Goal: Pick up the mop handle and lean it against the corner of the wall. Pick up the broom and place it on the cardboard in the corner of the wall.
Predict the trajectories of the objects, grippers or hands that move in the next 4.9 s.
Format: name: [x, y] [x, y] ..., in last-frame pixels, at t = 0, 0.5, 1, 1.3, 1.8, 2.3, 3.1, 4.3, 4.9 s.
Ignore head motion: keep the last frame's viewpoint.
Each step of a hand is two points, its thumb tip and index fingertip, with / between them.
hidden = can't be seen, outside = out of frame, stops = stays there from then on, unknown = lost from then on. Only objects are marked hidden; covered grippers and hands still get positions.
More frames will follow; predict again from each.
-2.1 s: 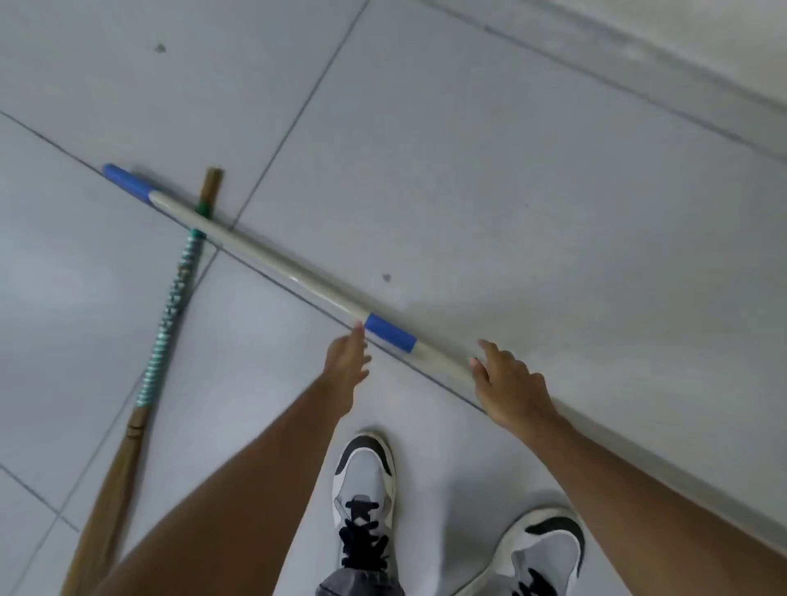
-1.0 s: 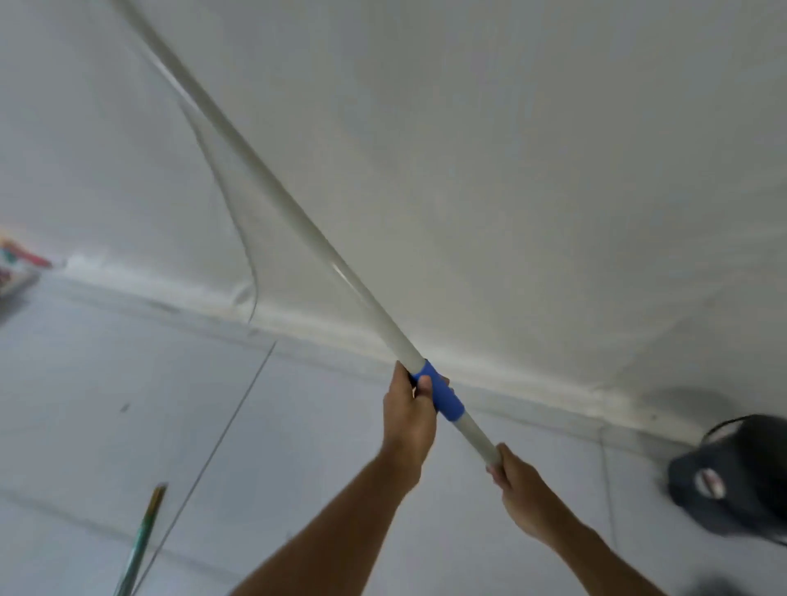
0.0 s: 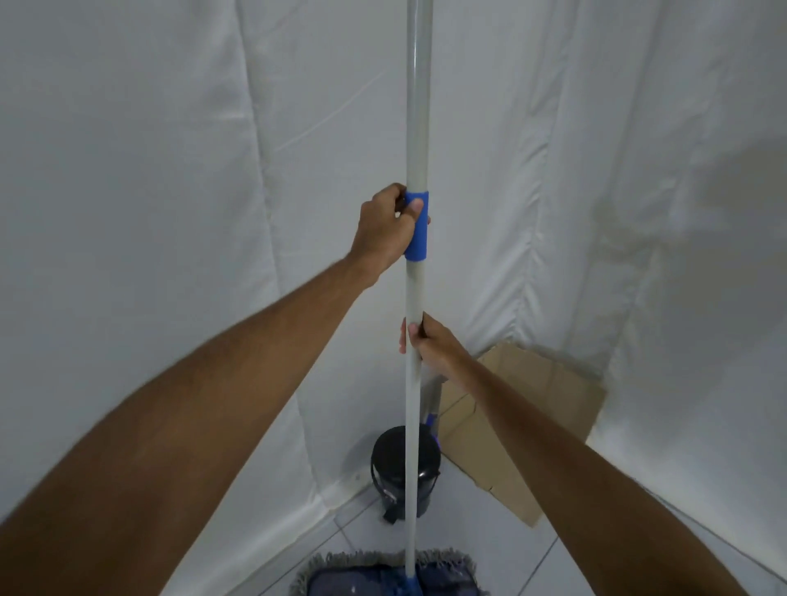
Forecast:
flat mop with white and blue handle: [417, 229] [498, 210] [553, 219] [534, 230] [522, 239] [518, 252] [504, 249] hidden hidden
left hand: [413, 204]/[416, 208] [499, 194]/[501, 195] [553, 207]/[553, 207] [535, 219]/[534, 218] [521, 232]/[520, 229] [518, 245]/[519, 244] [500, 268]/[497, 269] [578, 289]/[571, 274] outside
right hand: [409, 324]/[400, 335] [489, 284]/[482, 291] [537, 277]/[534, 281] [527, 278]/[524, 280] [516, 273]/[514, 274] [512, 278]/[509, 283] [506, 276]/[506, 273] [563, 269]/[541, 223] outside

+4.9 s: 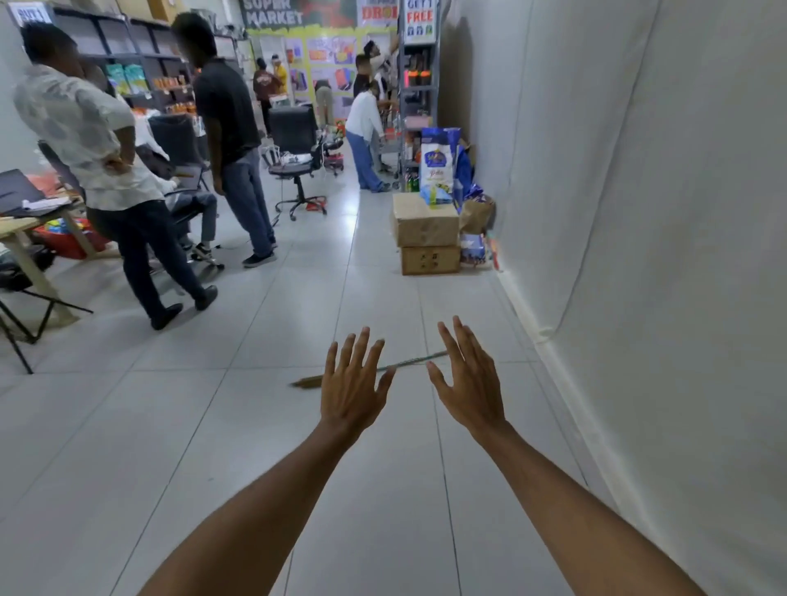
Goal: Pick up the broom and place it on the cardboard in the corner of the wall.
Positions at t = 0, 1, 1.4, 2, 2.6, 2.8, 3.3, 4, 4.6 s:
straw broom with green striped handle: [389, 367] [389, 367] [389, 367] [377, 371] [411, 251] [435, 205] [494, 197] [480, 368] outside
left hand: [390, 365]/[379, 338] [351, 280]/[345, 280] [361, 320]/[353, 328] [356, 372]/[359, 370] [390, 243]/[395, 243] [412, 197]/[418, 197] [470, 179]/[478, 177] [473, 321]/[478, 326] outside
right hand: [427, 358]/[442, 319] [384, 276]/[389, 268] [390, 318]/[391, 314] [402, 363]/[401, 362] [440, 248]/[438, 247] [464, 205]/[462, 202] [498, 205]/[502, 196] [432, 423]/[457, 423] outside

